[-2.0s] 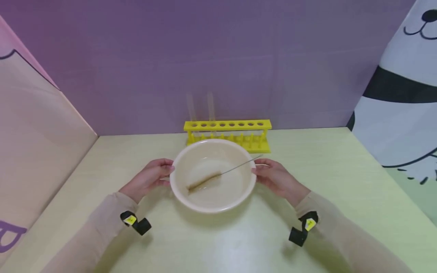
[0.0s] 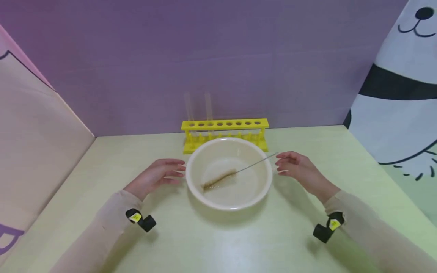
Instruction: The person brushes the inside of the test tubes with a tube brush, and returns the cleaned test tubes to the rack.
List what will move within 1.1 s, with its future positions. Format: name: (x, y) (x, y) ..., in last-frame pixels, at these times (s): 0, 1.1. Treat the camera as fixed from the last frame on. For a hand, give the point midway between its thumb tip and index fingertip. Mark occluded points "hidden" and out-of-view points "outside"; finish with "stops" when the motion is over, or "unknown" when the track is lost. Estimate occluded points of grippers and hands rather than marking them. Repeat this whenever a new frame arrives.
left hand: (184, 164) (181, 122)

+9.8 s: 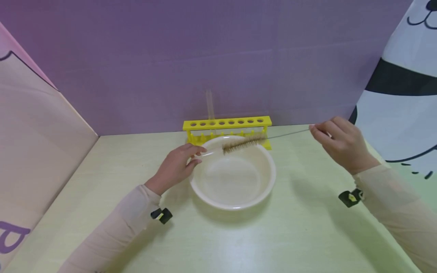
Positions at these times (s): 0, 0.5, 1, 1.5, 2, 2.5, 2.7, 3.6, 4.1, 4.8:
wire test tube brush: (268, 138) (268, 137) (267, 136) (268, 136) (268, 139) (268, 139) (265, 141) (261, 142) (258, 144) (256, 147)
right hand: (314, 127) (314, 126) (314, 126) (314, 126) (315, 129) (315, 130) (311, 131) (305, 135) (302, 136) (298, 145)

